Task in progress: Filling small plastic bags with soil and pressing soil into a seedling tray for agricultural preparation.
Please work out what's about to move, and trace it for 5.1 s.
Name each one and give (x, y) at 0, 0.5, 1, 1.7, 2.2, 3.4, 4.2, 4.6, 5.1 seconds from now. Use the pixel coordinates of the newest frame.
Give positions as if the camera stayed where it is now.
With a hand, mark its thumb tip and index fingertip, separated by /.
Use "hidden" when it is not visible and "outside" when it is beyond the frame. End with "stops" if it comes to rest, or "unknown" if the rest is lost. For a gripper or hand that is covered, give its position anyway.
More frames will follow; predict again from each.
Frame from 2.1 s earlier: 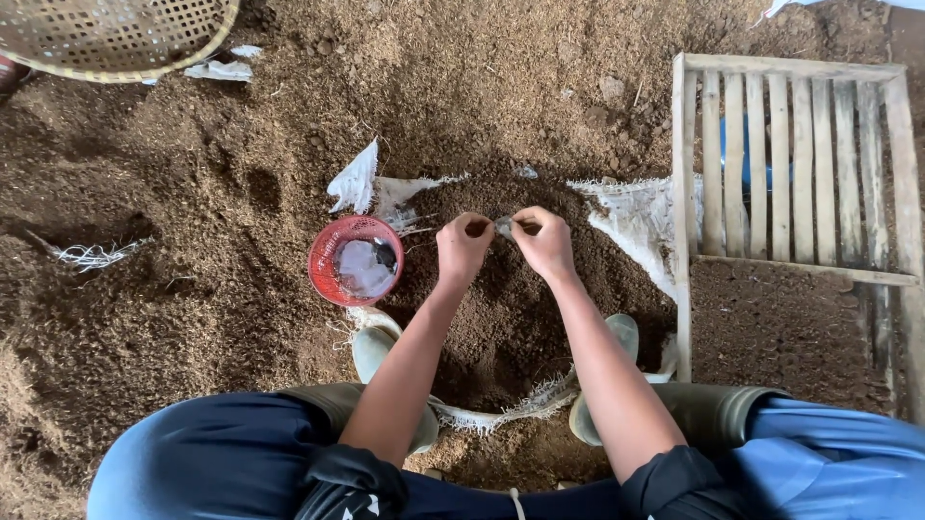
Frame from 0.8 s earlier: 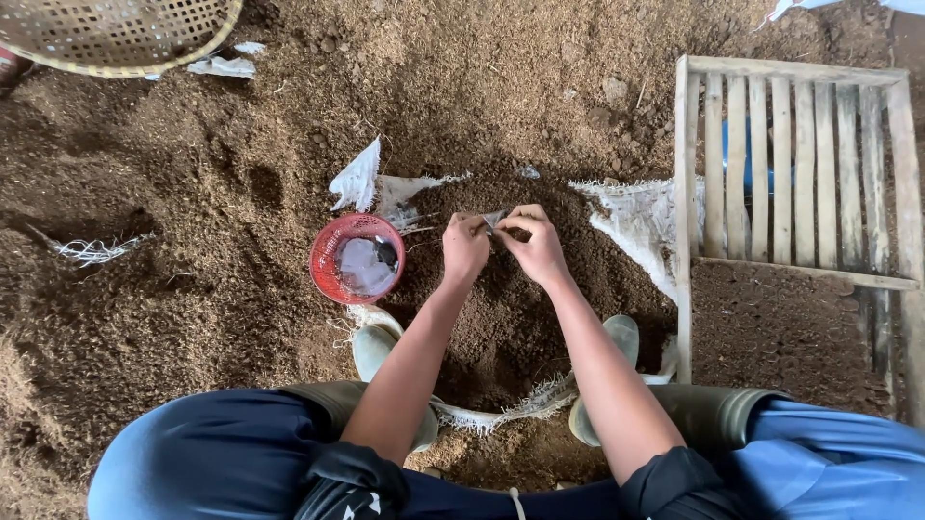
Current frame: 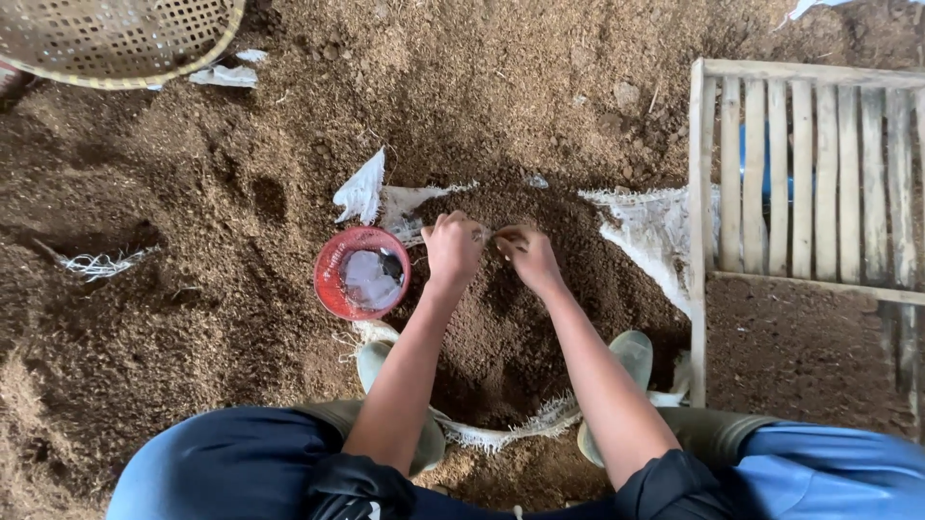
small clear plastic seedling bag: (484, 234) (487, 250) (491, 257) (496, 257) (495, 256) (476, 260) (489, 264) stops
left hand: (479, 238)/(481, 235) (478, 255)/(480, 246) (482, 256)/(479, 256) (485, 258)/(485, 255) (482, 262)/(482, 257) (464, 263)/(465, 260) (475, 263)/(478, 262) (481, 258)/(482, 257) (479, 253)/(480, 256)
right hand: (496, 238)/(494, 238) (473, 283)/(487, 271) (525, 199)/(517, 217) (528, 169)/(517, 205) (529, 170)/(522, 203) (474, 276)/(478, 263) (502, 194)/(498, 205) (498, 263)/(495, 249) (488, 255)/(491, 248)

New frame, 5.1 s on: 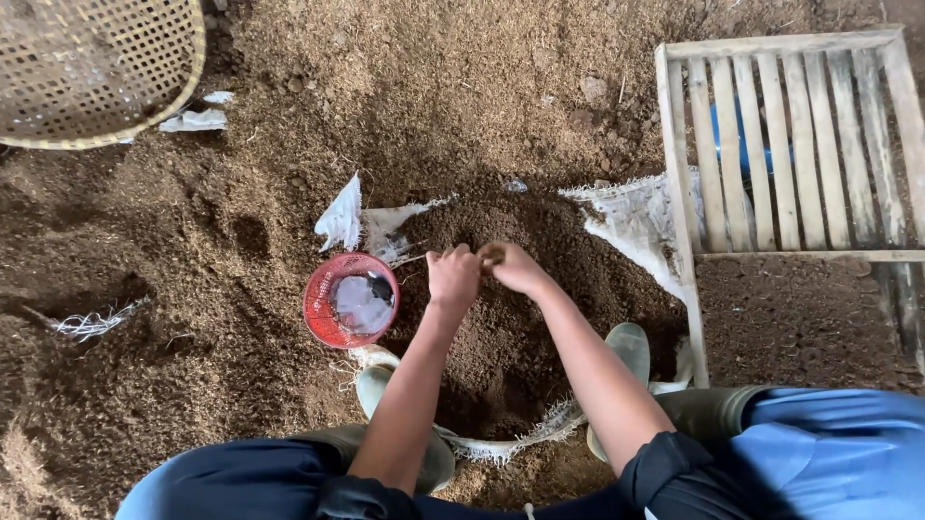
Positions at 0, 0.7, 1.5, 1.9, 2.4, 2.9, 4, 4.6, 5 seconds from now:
left hand: (471, 266)/(472, 269) (463, 279)/(463, 273) (464, 276)/(466, 272) (465, 274)/(465, 272) (472, 274)/(469, 274) (462, 283)/(460, 280) (460, 283)/(462, 275) (472, 286)/(475, 274) (484, 273)/(475, 269)
right hand: (479, 267)/(481, 260) (493, 310)/(488, 296) (496, 200)/(491, 229) (485, 278)/(478, 249) (482, 266)/(477, 256) (489, 264)/(506, 242) (475, 220)/(471, 229) (483, 267)/(475, 266) (487, 256)/(480, 259)

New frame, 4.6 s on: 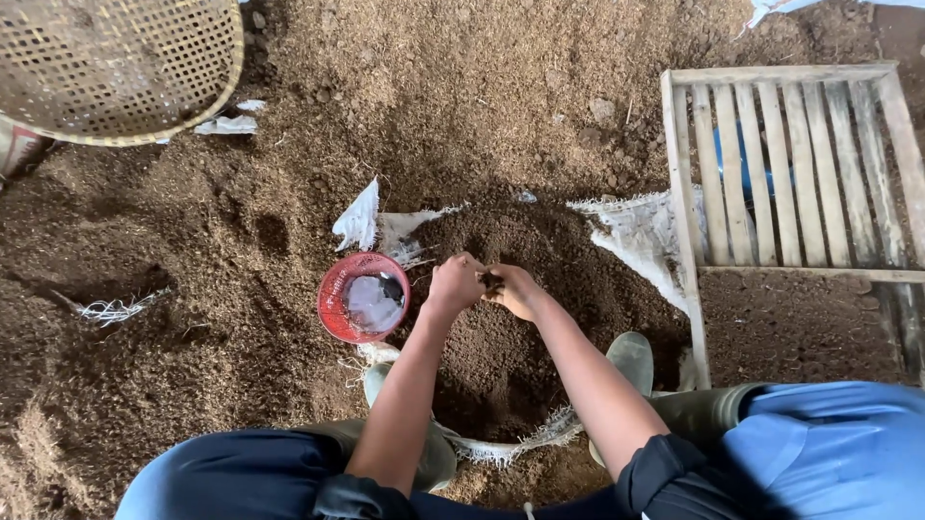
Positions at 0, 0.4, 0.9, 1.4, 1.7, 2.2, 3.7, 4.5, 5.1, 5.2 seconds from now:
small clear plastic seedling bag: (488, 283) (490, 276) (488, 274) (487, 268) (487, 273) (485, 269) (485, 260) (471, 263) stops
left hand: (477, 288)/(480, 277) (489, 273)/(481, 270) (475, 268)/(479, 272) (476, 271)/(479, 269) (476, 269)/(479, 270) (476, 266)/(478, 268) (500, 276)/(477, 239) (492, 278)/(479, 253) (486, 271)/(474, 247) (488, 266)/(475, 246)
right hand: (489, 270)/(481, 270) (493, 258)/(486, 261) (484, 268)/(480, 265) (478, 263)/(483, 262) (480, 262)/(479, 262) (481, 258)/(479, 259) (486, 260)/(490, 252) (487, 259)/(487, 252) (476, 256)/(483, 254) (475, 259)/(479, 255)

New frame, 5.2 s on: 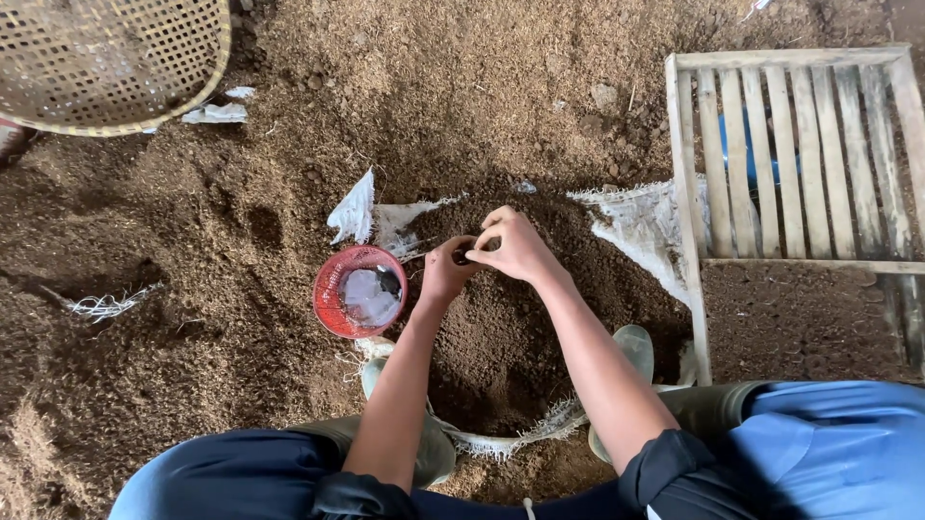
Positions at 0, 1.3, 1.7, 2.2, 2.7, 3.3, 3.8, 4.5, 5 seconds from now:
small clear plastic seedling bag: (464, 256) (474, 257) (475, 259) (468, 252) (469, 257) (485, 265) stops
left hand: (486, 261)/(474, 240) (494, 269)/(484, 240) (496, 267)/(488, 246) (480, 261)/(471, 239) (484, 269)/(474, 246) (500, 278)/(494, 254) stops
right hand: (474, 254)/(477, 250) (488, 248)/(497, 239) (479, 258)/(487, 246) (504, 241)/(493, 242) (481, 298)/(498, 290) (521, 181)/(514, 203) (523, 179)/(514, 208) stops

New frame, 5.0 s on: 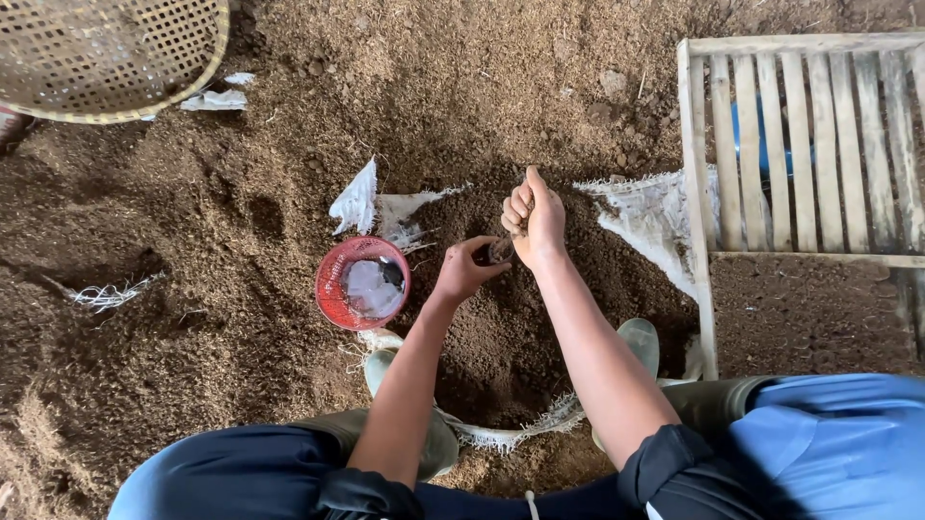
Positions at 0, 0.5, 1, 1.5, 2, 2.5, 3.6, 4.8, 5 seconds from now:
right hand: (534, 166)/(529, 202) (531, 165)/(525, 201) (488, 235)/(520, 242) (484, 247)/(516, 245) (522, 166)/(513, 201) (523, 167)/(518, 205) (488, 234)/(526, 239) (488, 246)/(523, 247) (490, 251)/(526, 250)

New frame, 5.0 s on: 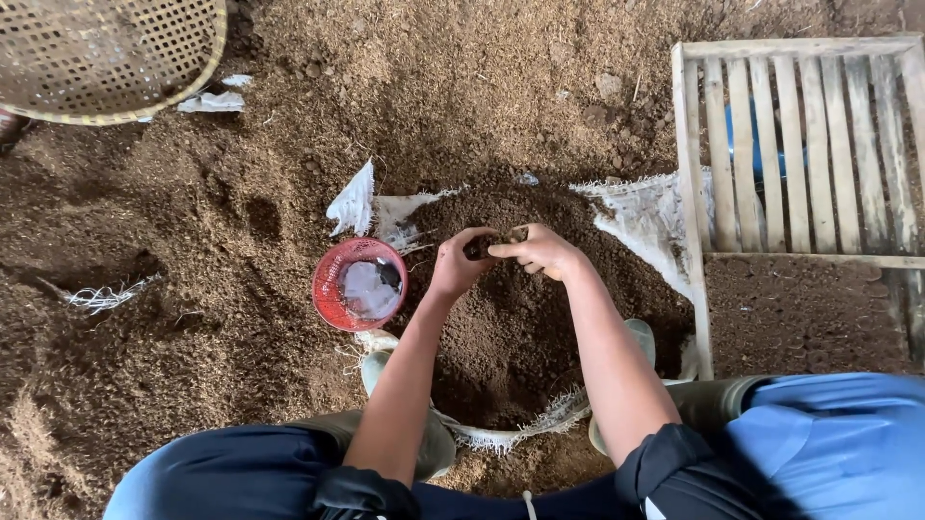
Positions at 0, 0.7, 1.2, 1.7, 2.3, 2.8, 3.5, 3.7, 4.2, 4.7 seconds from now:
left hand: (503, 261)/(495, 233) (515, 266)/(502, 236) (504, 254)/(486, 229) (505, 256)/(485, 231) (499, 257)/(485, 226) (489, 263)/(476, 242) (497, 267)/(480, 237) (488, 261)/(482, 251) (496, 253)/(484, 242) (496, 255)/(483, 235)
right hand: (489, 251)/(525, 250) (530, 164)/(526, 201) (477, 258)/(487, 210) (495, 215)/(499, 226) (480, 270)/(493, 262) (505, 261)/(496, 274) (492, 179)/(489, 202) (458, 256)/(481, 212) (467, 235)/(481, 231) (483, 226)/(487, 228)

